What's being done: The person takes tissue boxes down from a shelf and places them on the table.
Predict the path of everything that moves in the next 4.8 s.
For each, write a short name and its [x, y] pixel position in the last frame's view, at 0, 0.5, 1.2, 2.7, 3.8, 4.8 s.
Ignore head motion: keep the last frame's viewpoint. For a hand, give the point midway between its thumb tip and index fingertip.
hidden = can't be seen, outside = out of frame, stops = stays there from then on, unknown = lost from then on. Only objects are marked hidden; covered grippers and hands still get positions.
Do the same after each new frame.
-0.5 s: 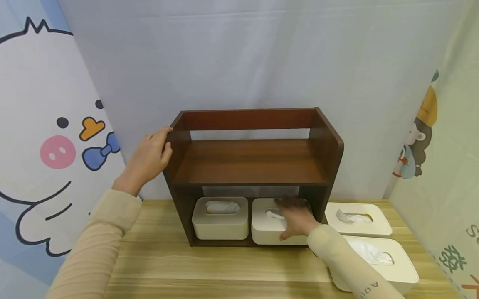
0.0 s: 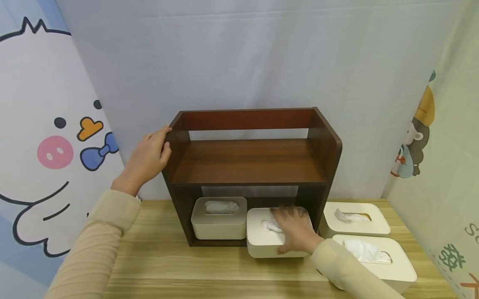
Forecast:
cream tissue box: [279, 232] [282, 253] [287, 272] stops
right hand: [269, 226] [272, 246] [276, 264] [237, 220] [225, 210] [220, 212]

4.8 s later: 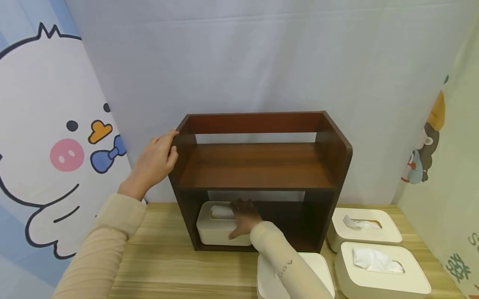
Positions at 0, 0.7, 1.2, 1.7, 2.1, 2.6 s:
cream tissue box: [225, 223] [224, 229] [220, 248] [215, 270] [217, 271] [214, 273]
right hand: [227, 216] [227, 223] [223, 239] [219, 260] [220, 262] [218, 265]

